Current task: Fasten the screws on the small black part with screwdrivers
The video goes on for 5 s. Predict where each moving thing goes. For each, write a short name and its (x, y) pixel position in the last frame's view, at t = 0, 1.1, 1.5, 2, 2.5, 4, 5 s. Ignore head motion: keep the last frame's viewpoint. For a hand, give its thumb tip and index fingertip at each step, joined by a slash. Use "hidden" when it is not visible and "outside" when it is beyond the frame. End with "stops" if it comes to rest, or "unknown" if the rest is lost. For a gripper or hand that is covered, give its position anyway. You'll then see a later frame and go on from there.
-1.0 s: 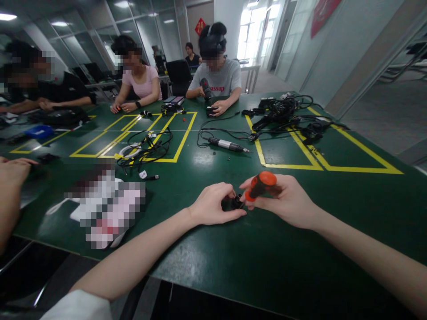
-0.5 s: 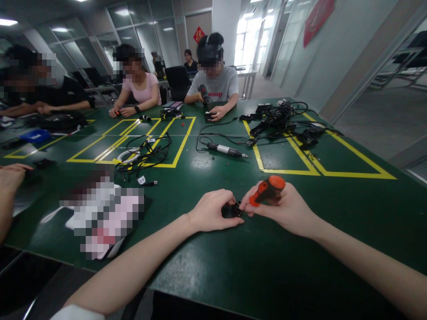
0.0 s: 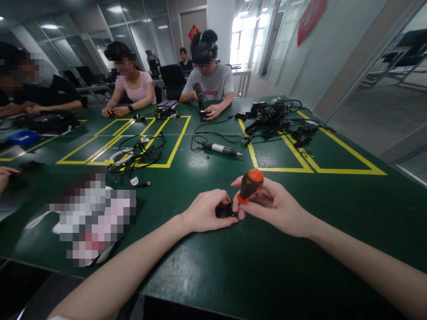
orange and black screwdriver: (248, 189) (247, 186) (253, 196) (247, 183) (252, 193) (253, 179) (249, 185)
right hand: (236, 210)/(234, 194) (237, 204)/(238, 210) (236, 211)/(241, 210) (239, 204)/(235, 201) (237, 211)/(240, 209) (239, 199)/(237, 196) (237, 203)/(241, 212)

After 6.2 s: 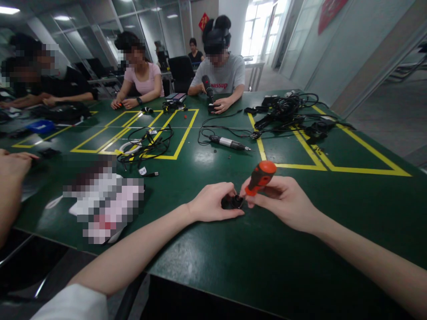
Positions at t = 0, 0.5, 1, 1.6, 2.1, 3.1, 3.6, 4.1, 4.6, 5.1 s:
right hand: (243, 199)/(247, 203) (242, 203)/(248, 204) (242, 203)/(245, 196) (242, 201)/(244, 204) (243, 201)/(248, 203) (245, 199)/(244, 201) (242, 202)/(245, 200) (244, 200)/(244, 191) (244, 202)/(247, 201) (245, 201)/(244, 195)

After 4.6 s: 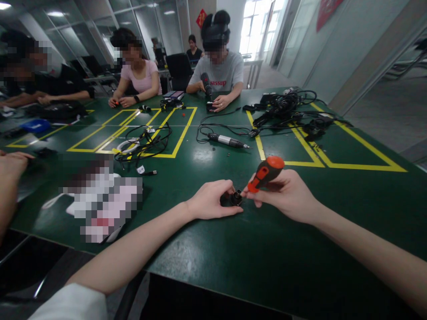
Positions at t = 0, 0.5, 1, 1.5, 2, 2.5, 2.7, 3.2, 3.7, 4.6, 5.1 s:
orange and black screwdriver: (260, 177) (260, 175) (256, 183) (263, 184) (259, 177) (255, 169) (261, 171) (261, 161) (259, 183) (254, 173) (255, 175)
right hand: (242, 199)/(246, 198) (243, 199)/(243, 193) (242, 199)/(243, 202) (244, 199)/(246, 199) (243, 196)/(242, 192) (247, 189)/(242, 190) (243, 192)/(246, 190) (246, 183)/(246, 180) (242, 201)/(245, 199) (244, 191)/(239, 198) (243, 194)/(244, 197)

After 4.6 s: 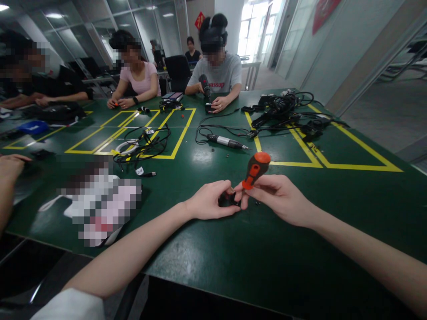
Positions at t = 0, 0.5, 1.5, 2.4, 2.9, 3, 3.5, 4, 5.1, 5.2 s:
right hand: (243, 192)/(239, 199) (242, 195)/(243, 198) (241, 195)/(241, 196) (245, 190)/(240, 193) (245, 194)/(243, 203) (244, 197)/(241, 199) (245, 194)/(242, 194) (245, 189)/(243, 197) (245, 194)/(242, 191) (244, 192)/(244, 192)

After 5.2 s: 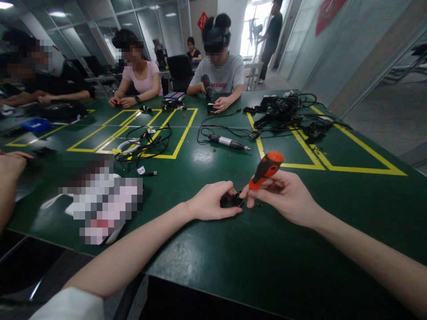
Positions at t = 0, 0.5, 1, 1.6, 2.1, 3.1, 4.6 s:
orange and black screwdriver: (261, 174) (262, 184) (256, 176) (257, 174) (258, 176) (249, 168) (250, 177)
small black part with round base: (231, 200) hidden hidden hidden hidden (232, 200) (266, 194)
left hand: (242, 212)/(229, 201) (242, 213)/(231, 203) (241, 211)/(231, 202) (241, 211)/(231, 203) (242, 212)/(230, 201) (241, 214)/(231, 200) (232, 182)/(226, 191)
right hand: (247, 193)/(246, 193) (243, 200)/(246, 196) (244, 194)/(242, 203) (246, 194)/(243, 202) (245, 195)/(247, 199) (255, 173)/(252, 177) (260, 203)/(255, 198)

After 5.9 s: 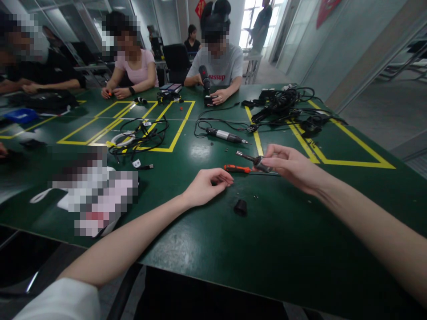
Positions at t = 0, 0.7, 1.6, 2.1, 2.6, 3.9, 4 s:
orange and black screwdriver: (246, 170) (242, 168) (230, 166) stops
small black part with round base: (261, 164) (255, 172) (313, 180) (362, 193) outside hidden hidden
small black plastic cap: (240, 207) (240, 207) (240, 207) (240, 207) (240, 207) (218, 182) (218, 182)
left hand: (227, 185)/(233, 183) (225, 181)/(234, 176) (218, 176)/(225, 170) (219, 178)/(226, 170) (221, 183)/(225, 172) stops
right hand: (256, 162)/(269, 162) (246, 182)/(246, 171) (296, 186)/(298, 173) unknown

